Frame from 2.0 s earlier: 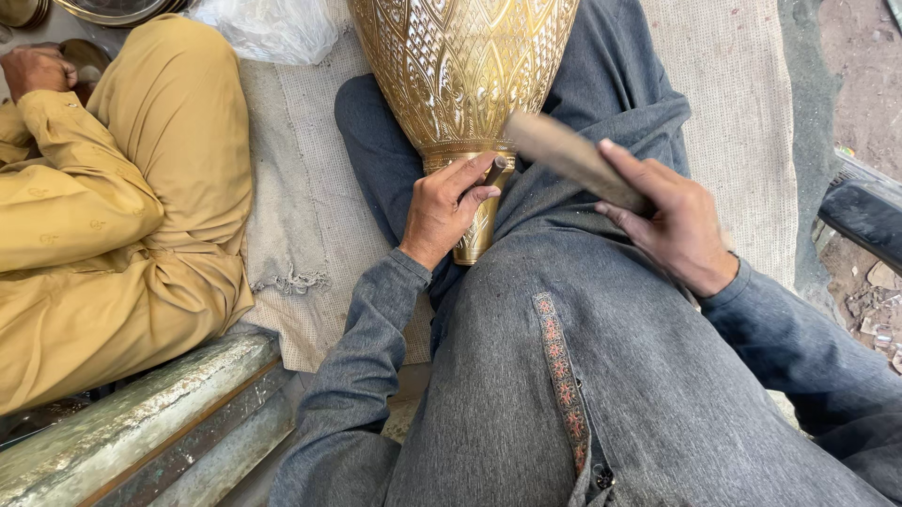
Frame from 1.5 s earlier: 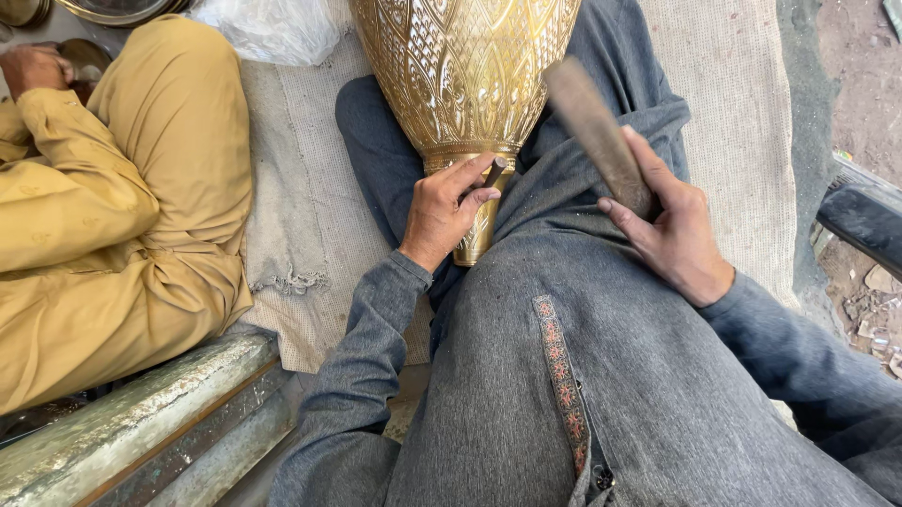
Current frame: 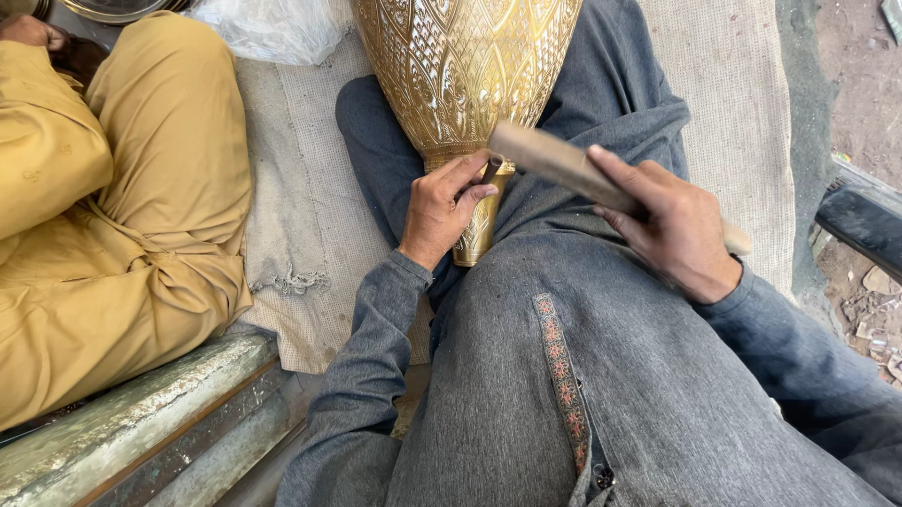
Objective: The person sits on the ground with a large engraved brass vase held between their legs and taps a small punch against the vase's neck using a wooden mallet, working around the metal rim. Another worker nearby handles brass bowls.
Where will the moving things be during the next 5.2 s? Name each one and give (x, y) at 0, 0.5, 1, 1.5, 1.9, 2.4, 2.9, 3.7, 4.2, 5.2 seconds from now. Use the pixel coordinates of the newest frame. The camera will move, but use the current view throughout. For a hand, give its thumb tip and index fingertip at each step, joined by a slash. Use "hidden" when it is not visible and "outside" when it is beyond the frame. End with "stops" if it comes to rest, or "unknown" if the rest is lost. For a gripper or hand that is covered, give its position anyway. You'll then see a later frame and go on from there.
wooden mallet stick: (615, 186) (618, 161) (602, 171) (621, 198) (603, 170) (600, 167) (620, 192) (622, 184) (609, 179) (595, 167)
right hand: (594, 218)/(591, 150) (600, 202)/(637, 119) (597, 211)/(608, 132) (601, 221)/(588, 157) (598, 211)/(604, 134) (595, 207)/(603, 131) (607, 215)/(594, 155) (602, 208)/(595, 142) (594, 213)/(593, 143) (594, 214)/(590, 136)

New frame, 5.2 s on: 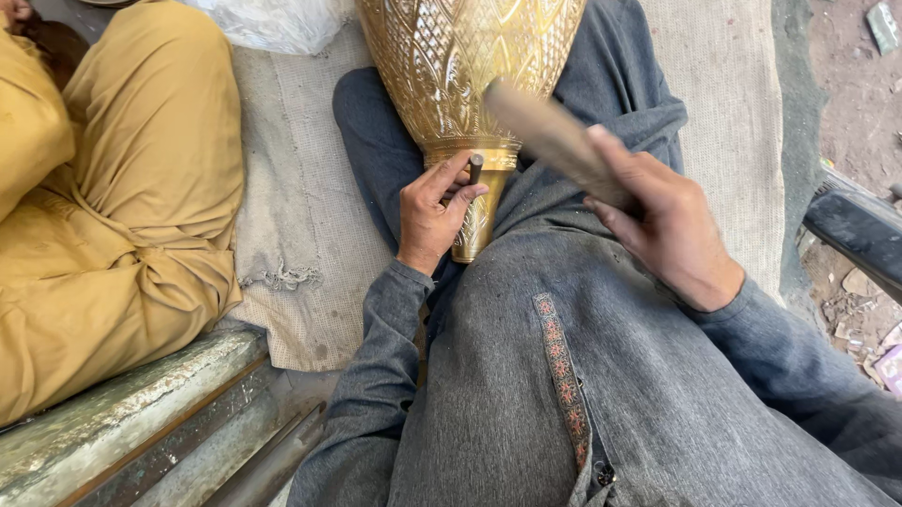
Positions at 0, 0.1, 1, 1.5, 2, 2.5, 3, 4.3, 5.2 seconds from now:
wooden mallet stick: (595, 166) (619, 189) (594, 146) (584, 164) (588, 144) (613, 185) (580, 148) (591, 160) (645, 104)
small metal punch: (474, 172) (473, 170) (472, 169) (474, 166) (474, 165) (472, 168) (468, 164) (469, 167) (406, 205)
left hand: (488, 189)/(475, 149) (488, 189)/(474, 146) (486, 183)/(472, 146) (488, 184)/(473, 143) (488, 180)/(475, 143) (487, 186)/(471, 147) (481, 174)/(466, 142) (483, 180)/(464, 145) (411, 187)/(413, 183)
right hand: (592, 213)/(590, 135) (597, 214)/(574, 147) (590, 206)/(591, 129) (584, 208)/(586, 128) (591, 198)/(609, 108) (595, 216)/(580, 141) (582, 199)/(600, 106) (578, 196)/(571, 116) (613, 149)/(656, 100)

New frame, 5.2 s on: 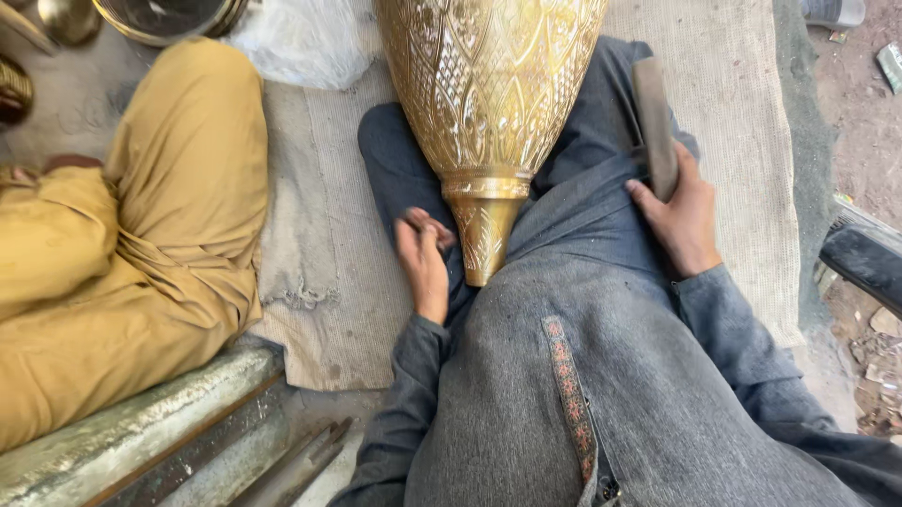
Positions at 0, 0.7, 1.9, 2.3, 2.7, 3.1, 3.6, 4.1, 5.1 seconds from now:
large engraved brass vase: (489, 87) (490, 48) (478, 18) (492, 40) (491, 51) (490, 71) stops
wooden mallet stick: (657, 138) (639, 112) (654, 81) (667, 83) (665, 86) (683, 79) (707, 70) (623, 101) (595, 98)
small metal punch: (423, 230) (443, 211) (412, 187) (431, 207) (450, 214) (426, 216) (416, 201) (441, 199) (447, 196)
left hand: (429, 213)/(431, 210) (502, 244)/(436, 201) (467, 217)/(421, 175) (488, 229)/(429, 197) (508, 228)/(445, 204) (436, 206)/(434, 205) (436, 196)/(419, 189) (453, 202)/(439, 185) (465, 195)/(438, 167)
right hand: (625, 180)/(667, 135) (613, 129)/(640, 117) (619, 85)/(627, 96) (635, 94)/(642, 104) (636, 96)/(657, 93) (653, 89)/(681, 86) (671, 127)/(699, 81) (601, 165)/(632, 90) (551, 112)/(505, 77)

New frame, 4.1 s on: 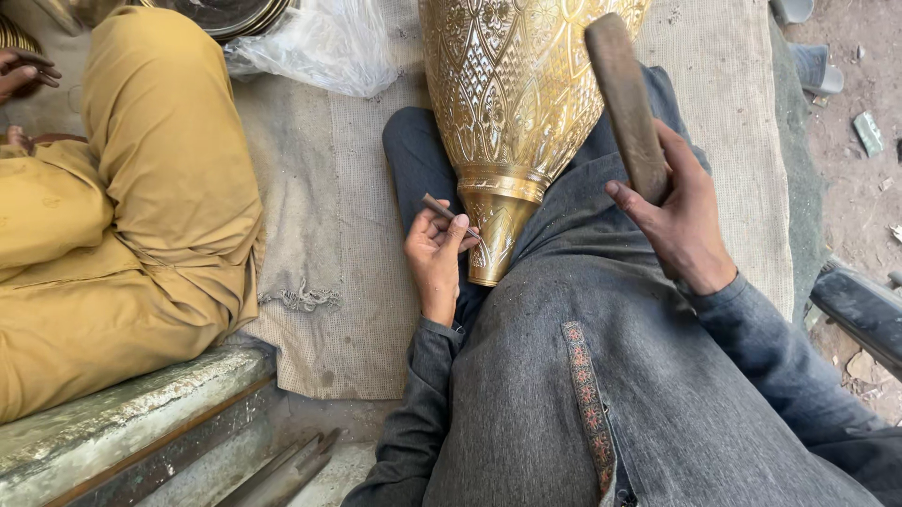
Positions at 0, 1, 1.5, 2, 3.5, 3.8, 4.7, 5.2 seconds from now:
wooden mallet stick: (637, 134) (612, 129) (578, 133) (573, 140) (597, 144) (592, 137) (606, 155) (611, 127)
small metal punch: (448, 214) (456, 210) (461, 207) (463, 205) (466, 205) (465, 201) (470, 205) (461, 203)
left hand: (461, 217)/(448, 200) (474, 211)/(450, 182) (482, 208)/(457, 180) (486, 213)/(461, 181) (485, 204)/(453, 170) (490, 204)/(461, 170) (493, 210)/(466, 171) (483, 204)/(456, 173)
right hand: (612, 193)/(646, 125) (568, 138)/(527, 101) (524, 146)/(484, 135) (523, 165)/(486, 127) (536, 166)/(498, 137) (542, 171)/(505, 131) (571, 189)/(538, 140) (571, 147)/(545, 104)

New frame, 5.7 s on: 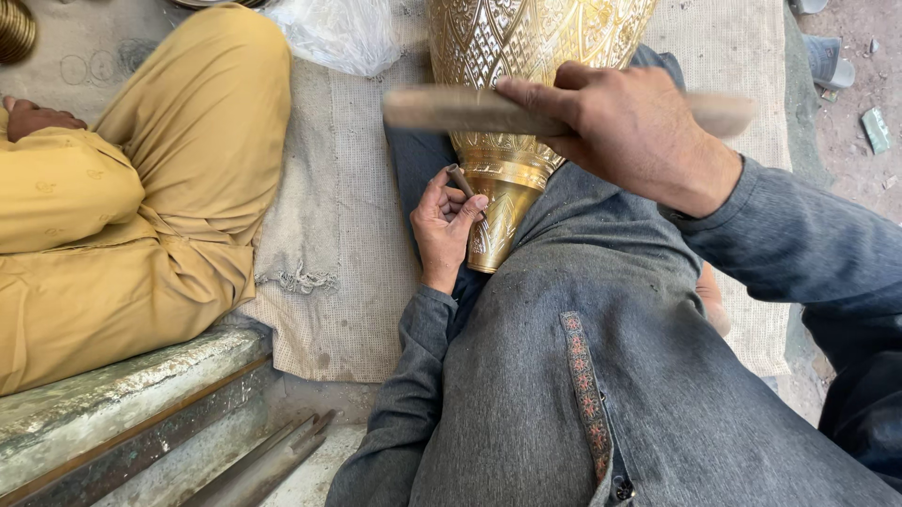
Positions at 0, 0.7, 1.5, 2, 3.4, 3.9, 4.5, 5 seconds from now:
wooden mallet stick: (568, 113) (572, 128) (622, 124) (607, 146) (588, 121) (633, 156) (588, 150) (634, 151)
right hand: (534, 133)/(501, 82) (565, 156)/(531, 89) (585, 148)/(558, 94) (564, 169)/(529, 129) (579, 156)/(550, 80) (595, 186)/(547, 132) (583, 189)/(565, 106) (600, 174)/(584, 109)

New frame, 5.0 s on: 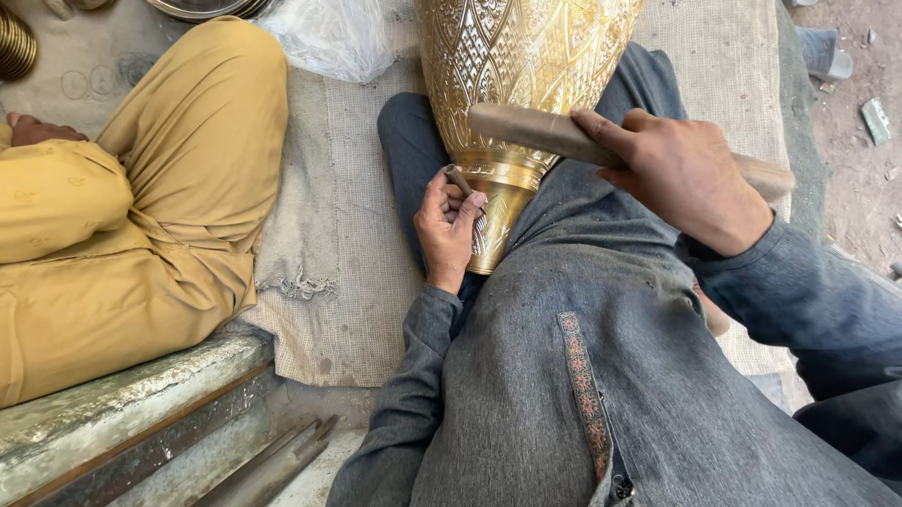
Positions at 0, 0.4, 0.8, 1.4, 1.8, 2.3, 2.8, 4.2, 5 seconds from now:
wooden mallet stick: (629, 151) (618, 141) (633, 158) (583, 153) (652, 171) (617, 154) (609, 158) (620, 156) (602, 161)
small metal punch: (462, 184) (466, 184) (476, 186) (477, 185) (471, 183) (473, 184) (479, 181) (474, 182) (484, 179)
left hand: (484, 187)/(458, 157) (487, 188)/(458, 156) (491, 191)/(467, 155) (495, 196)/(474, 160) (492, 190)/(471, 157) (491, 186)/(467, 153) (495, 191)/(472, 153) (493, 186)/(470, 151) (503, 194)/(484, 160)
right hand: (596, 174)/(577, 110) (569, 172)/(533, 122) (586, 183)/(545, 135) (585, 193)/(572, 114) (612, 200)/(590, 147) (574, 184)/(539, 129) (587, 196)/(565, 133) (587, 183)/(555, 128) (589, 195)/(580, 111)

